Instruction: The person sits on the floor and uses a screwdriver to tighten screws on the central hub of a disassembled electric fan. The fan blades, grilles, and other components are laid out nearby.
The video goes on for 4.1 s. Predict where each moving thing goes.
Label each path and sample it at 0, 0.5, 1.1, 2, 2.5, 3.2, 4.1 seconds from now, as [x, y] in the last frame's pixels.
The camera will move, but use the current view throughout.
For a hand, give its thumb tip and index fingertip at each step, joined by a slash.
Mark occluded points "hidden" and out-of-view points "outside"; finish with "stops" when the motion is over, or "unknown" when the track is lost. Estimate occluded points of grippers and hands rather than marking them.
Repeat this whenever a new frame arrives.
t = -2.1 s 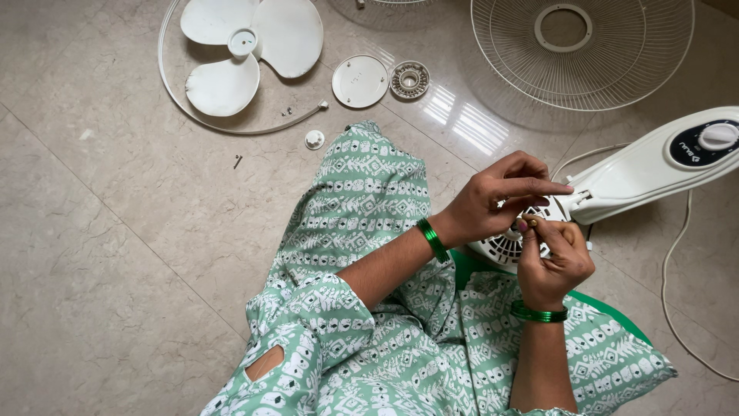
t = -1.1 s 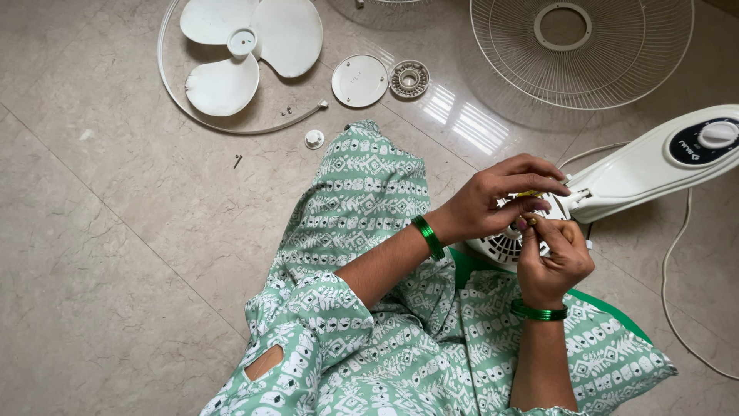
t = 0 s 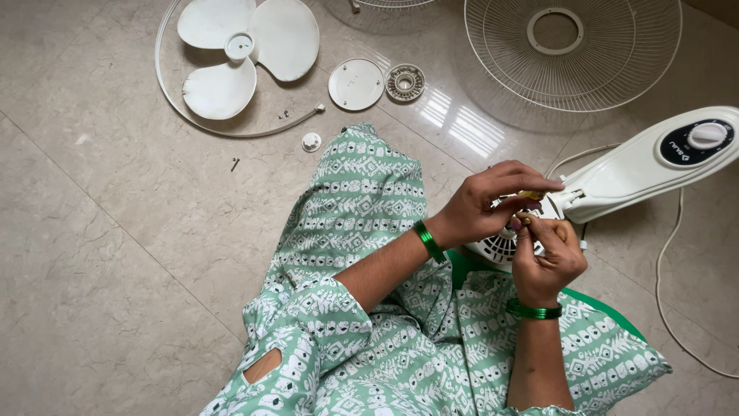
yellow screwdriver: [527, 195] [486, 177] [490, 185] [488, 163] [572, 173] [538, 164] [518, 149]
left hand: [529, 206]/[560, 185] [511, 213]/[518, 198] [510, 220]/[515, 212] [488, 209]/[494, 209] [471, 179]/[486, 173] stops
right hand: [521, 220]/[526, 211] [519, 219]/[526, 211] [520, 219]/[525, 207] [491, 174]/[500, 158] [615, 177]/[635, 165] [555, 171]/[576, 151] [531, 156]/[540, 130]

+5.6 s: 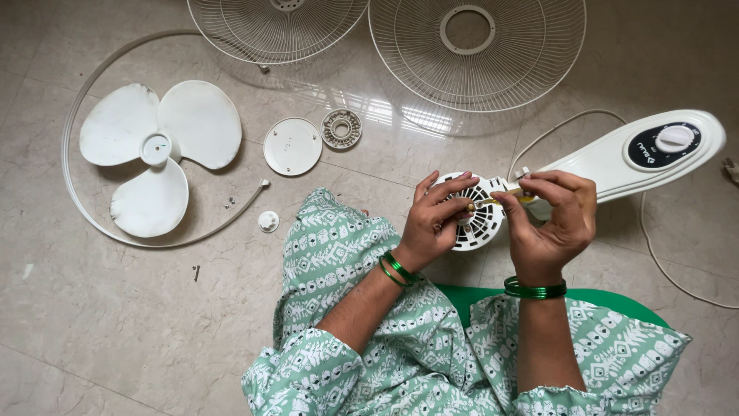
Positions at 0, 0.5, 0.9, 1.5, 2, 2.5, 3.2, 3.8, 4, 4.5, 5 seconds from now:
right hand: [499, 191]/[526, 180] [521, 179]/[534, 160] [508, 180]/[525, 158] [508, 186]/[523, 170] [506, 177]/[517, 166] [497, 187]/[515, 165] [520, 194]/[538, 172] [516, 201]/[514, 174] [506, 197]/[516, 174] [524, 190]/[534, 167] [519, 200]/[528, 181]

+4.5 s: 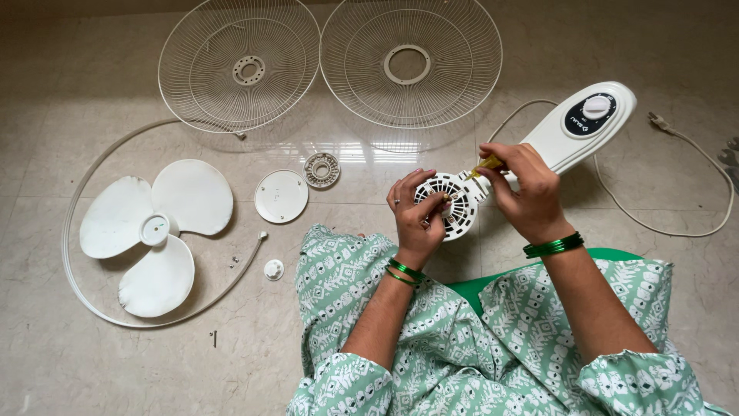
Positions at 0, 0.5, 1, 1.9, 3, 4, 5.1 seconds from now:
yellow screwdriver: [479, 169] [476, 179] [472, 180] [463, 186] [462, 187] [464, 181] [467, 183]
right hand: [480, 168]/[482, 146] [479, 177]/[481, 159] [476, 180]/[475, 158] [465, 179]/[483, 175] [452, 177]/[458, 168] [454, 156]/[476, 163] [465, 175]/[500, 167]

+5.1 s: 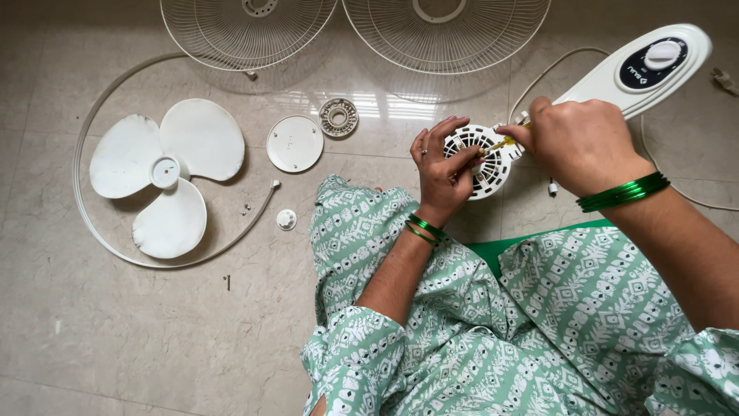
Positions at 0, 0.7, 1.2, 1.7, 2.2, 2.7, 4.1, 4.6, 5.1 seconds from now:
yellow screwdriver: [505, 141] [529, 182] [521, 180] [496, 172] [495, 168] [502, 165] [504, 158] [500, 160] [588, 190]
right hand: [504, 132]/[544, 125] [543, 190]/[545, 178] [536, 187]/[537, 174] [508, 177]/[518, 173] [497, 155]/[517, 155] [507, 163]/[534, 154] [510, 165]/[517, 143] [501, 153]/[522, 147] [592, 188]/[599, 178]

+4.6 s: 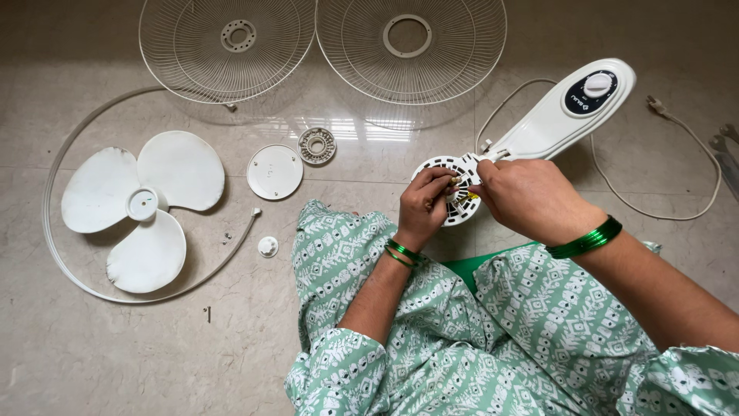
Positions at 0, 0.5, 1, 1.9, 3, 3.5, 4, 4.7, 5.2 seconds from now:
yellow screwdriver: [473, 194] [556, 221] [510, 182] [488, 185] [466, 184] [467, 181] [463, 171] [465, 182] [464, 182]
right hand: [474, 187]/[494, 181] [559, 219]/[565, 210] [531, 187]/[538, 171] [500, 189]/[501, 174] [502, 194]/[473, 179] [470, 176]/[489, 169] [468, 178]/[464, 154] [478, 186]/[488, 188] [483, 178]/[481, 166]

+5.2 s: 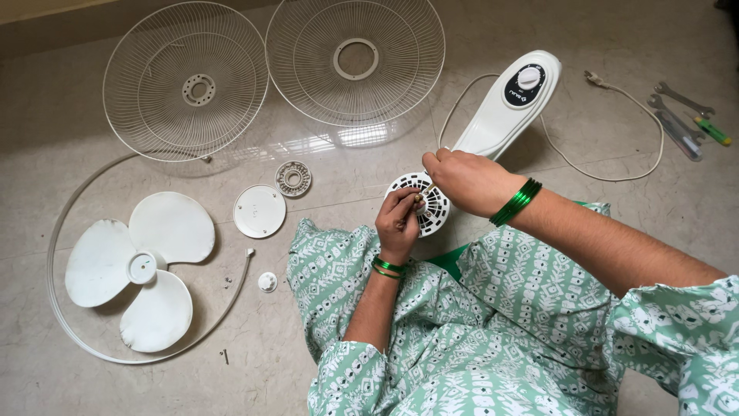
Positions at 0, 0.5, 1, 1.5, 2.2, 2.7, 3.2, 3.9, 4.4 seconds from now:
yellow screwdriver: [430, 186] [425, 191] [428, 189] [437, 188] [426, 171] [432, 173] [442, 179] [403, 168] [406, 172]
left hand: [412, 205]/[419, 194] [413, 204]/[420, 193] [414, 204]/[421, 192] [414, 204]/[423, 191] [424, 202]/[428, 191] [428, 203]/[429, 193] [433, 183]/[442, 167] [415, 176]/[412, 167] [416, 180]/[416, 170]
right hand: [446, 179]/[440, 169] [443, 182]/[437, 166] [432, 179]/[444, 170] [454, 185]/[449, 173] [426, 206]/[426, 186] [435, 198]/[430, 189] [443, 198]/[439, 186] [441, 198]/[439, 191] [440, 200]/[437, 193]

